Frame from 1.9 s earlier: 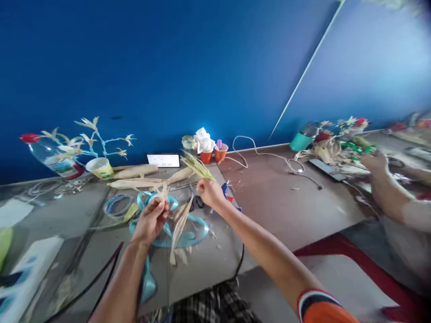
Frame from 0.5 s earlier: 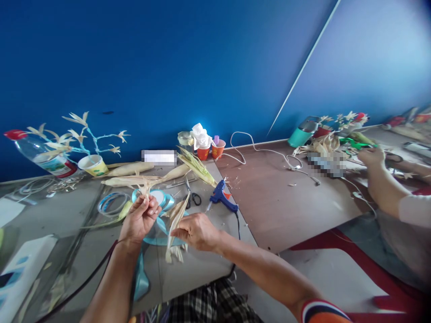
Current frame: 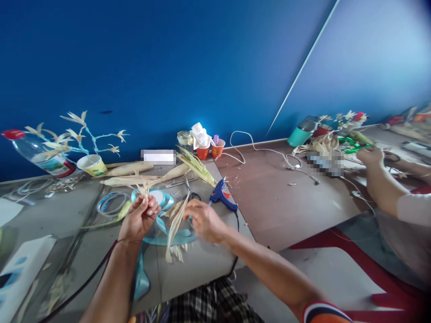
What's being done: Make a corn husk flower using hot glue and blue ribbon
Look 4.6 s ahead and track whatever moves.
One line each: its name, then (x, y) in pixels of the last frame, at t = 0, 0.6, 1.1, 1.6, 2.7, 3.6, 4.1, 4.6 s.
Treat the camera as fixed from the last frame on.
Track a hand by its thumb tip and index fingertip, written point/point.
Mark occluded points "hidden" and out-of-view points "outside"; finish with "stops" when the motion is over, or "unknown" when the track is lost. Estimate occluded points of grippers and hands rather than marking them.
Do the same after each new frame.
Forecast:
corn husk flower on a wire stem: (144, 188) (149, 188) (153, 188) (154, 190) (158, 190) (163, 191) (163, 191) (167, 194)
blue hot glue gun: (222, 195) (219, 191) (192, 193) (193, 195) (195, 184) stops
thin wooden stick: hidden hidden hidden hidden (227, 192) (182, 195) hidden hidden
left hand: (149, 200)/(148, 201) (153, 201)/(151, 202) (156, 201)/(154, 202) (157, 201)/(155, 201) (160, 202)/(158, 203) (161, 202)/(158, 203) (163, 201)/(159, 202) (165, 203)/(162, 206)
right hand: (195, 216)/(185, 221) (224, 204)/(224, 189) (199, 207)/(198, 193) (206, 196)/(206, 187) (227, 188)/(228, 193) (180, 196)/(175, 199) (170, 197)/(168, 204) (169, 199)/(166, 205)

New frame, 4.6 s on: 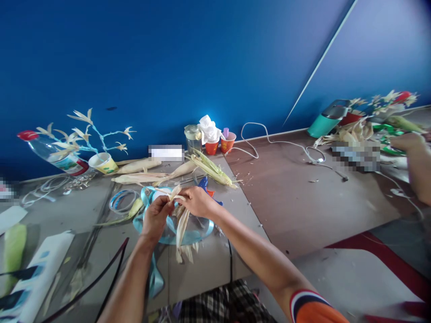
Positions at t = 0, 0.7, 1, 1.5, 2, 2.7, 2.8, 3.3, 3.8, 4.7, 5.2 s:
corn husk flower on a wire stem: (175, 193) (179, 198) (177, 206) (178, 211) (173, 200) (181, 203) (181, 203) (184, 208) (188, 212) (170, 190) (175, 192)
thin wooden stick: hidden hidden hidden (198, 213) (193, 195) hidden hidden hidden hidden (198, 214) hidden
left hand: (173, 202)/(170, 205) (176, 205)/(174, 208) (176, 210)/(175, 211) (174, 214)/(174, 217) (169, 206)/(166, 208) (174, 209)/(171, 213) (173, 208)/(171, 211) (177, 211)/(177, 214) (181, 213)/(180, 218) (164, 201)/(164, 201) (167, 203)/(168, 203)
right hand: (177, 198)/(175, 205) (177, 201)/(181, 206) (179, 206)/(185, 208) (184, 203)/(187, 209) (183, 188)/(190, 199) (181, 197)/(191, 206) (180, 198)/(191, 206) (185, 209)/(188, 207) (190, 209)/(200, 211) (175, 191)/(180, 203) (183, 185)/(187, 201)

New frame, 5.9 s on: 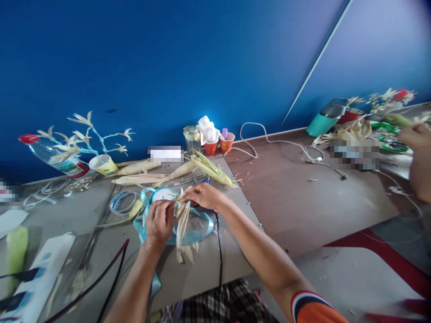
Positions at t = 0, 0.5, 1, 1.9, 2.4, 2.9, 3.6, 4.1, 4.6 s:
corn husk flower on a wire stem: (181, 200) (180, 203) (179, 205) (181, 211) (182, 210) (163, 190) (161, 190) (166, 190) (173, 189)
thin wooden stick: hidden hidden hidden (200, 215) (200, 200) (212, 197) (235, 187) (232, 191) (233, 192)
left hand: (171, 206)/(174, 204) (170, 207)/(174, 206) (170, 208)/(174, 206) (168, 213)/(173, 212) (167, 211)/(171, 211) (164, 199)/(164, 200) (165, 202)/(167, 203) (169, 204)/(166, 205) (170, 203)/(168, 203)
right hand: (182, 194)/(185, 203) (179, 196)/(185, 207) (178, 200)/(186, 211) (184, 203)/(191, 217) (193, 191)/(199, 205) (194, 184)/(195, 186) (211, 182)/(216, 178) (213, 183)/(214, 174) (175, 205)/(172, 203)

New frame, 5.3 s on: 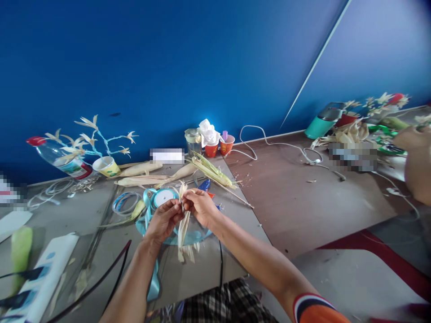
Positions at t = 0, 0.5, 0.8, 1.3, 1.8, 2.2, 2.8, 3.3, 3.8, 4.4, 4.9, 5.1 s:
corn husk flower on a wire stem: (182, 190) (183, 190) (182, 190) (183, 190) (183, 190) (183, 190) (183, 188) (184, 190) (181, 190) (180, 188) (144, 183) (149, 181)
left hand: (180, 206)/(180, 205) (180, 207)/(180, 205) (180, 207)/(180, 204) (178, 206)/(177, 204) (179, 204)/(176, 203) (179, 203)/(176, 205) (176, 204)/(176, 204) (181, 207)/(180, 208) (181, 208)/(178, 210) (178, 204)/(175, 208) (152, 197)/(154, 198) (153, 196)/(154, 199)
right hand: (184, 194)/(185, 198) (186, 196)/(186, 198) (186, 196)/(185, 198) (185, 194)/(185, 197) (179, 201)/(181, 203) (177, 202)/(181, 204) (178, 200)/(180, 201) (179, 198)/(183, 203) (178, 201)/(181, 205) (179, 200)/(177, 201) (168, 217)/(167, 220) (161, 228)/(161, 225)

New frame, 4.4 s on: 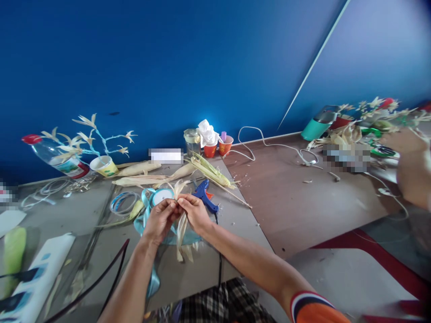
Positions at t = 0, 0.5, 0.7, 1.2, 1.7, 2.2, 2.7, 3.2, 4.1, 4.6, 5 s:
corn husk flower on a wire stem: (179, 188) (143, 182) (148, 180) (160, 178) (150, 172) (141, 163) (145, 157) (150, 156) stops
left hand: (177, 204)/(175, 207) (152, 196)/(153, 197) (152, 196)/(153, 198) (158, 198)/(161, 197) (152, 200)/(153, 201) (139, 198)/(140, 196) (128, 208)/(121, 202) (128, 205)/(128, 199) (137, 197)/(135, 193) (144, 200)/(142, 201) (137, 204)/(136, 201)
right hand: (178, 200)/(177, 200) (167, 217)/(166, 220) (160, 227)/(160, 224) (159, 228)/(164, 226) (162, 227)/(162, 225) (166, 218)/(168, 218) (169, 215)/(168, 215) (170, 212)/(169, 213) stops

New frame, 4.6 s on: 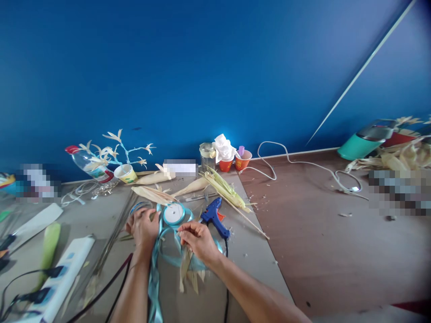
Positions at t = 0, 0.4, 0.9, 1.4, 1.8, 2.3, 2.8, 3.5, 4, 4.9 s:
corn husk flower on a wire stem: (164, 172) (164, 172) (167, 172) (168, 171) (165, 168) (160, 170) (207, 151) (156, 173) (158, 181) (205, 194)
corn husk flower on a wire stem: hidden hidden hidden (146, 188) (156, 189) (149, 199) (133, 195) (150, 191) (141, 198) (204, 199)
left hand: (157, 212)/(155, 212) (150, 214)/(150, 211) (147, 214)/(145, 209) (143, 211)/(144, 210) (151, 209)/(152, 212) (150, 211)/(150, 212) (152, 210)/(153, 215) (166, 214)/(165, 216) (167, 216)/(165, 220) (186, 221)/(185, 214)
right hand: (180, 233)/(178, 232) (180, 232)/(179, 232) (181, 232)/(179, 232) (182, 231)/(180, 231) (181, 231)/(179, 231) (180, 240)/(174, 240) (192, 220)/(187, 223) (178, 238)/(175, 244) (169, 253)/(171, 258) (188, 222)/(185, 225)

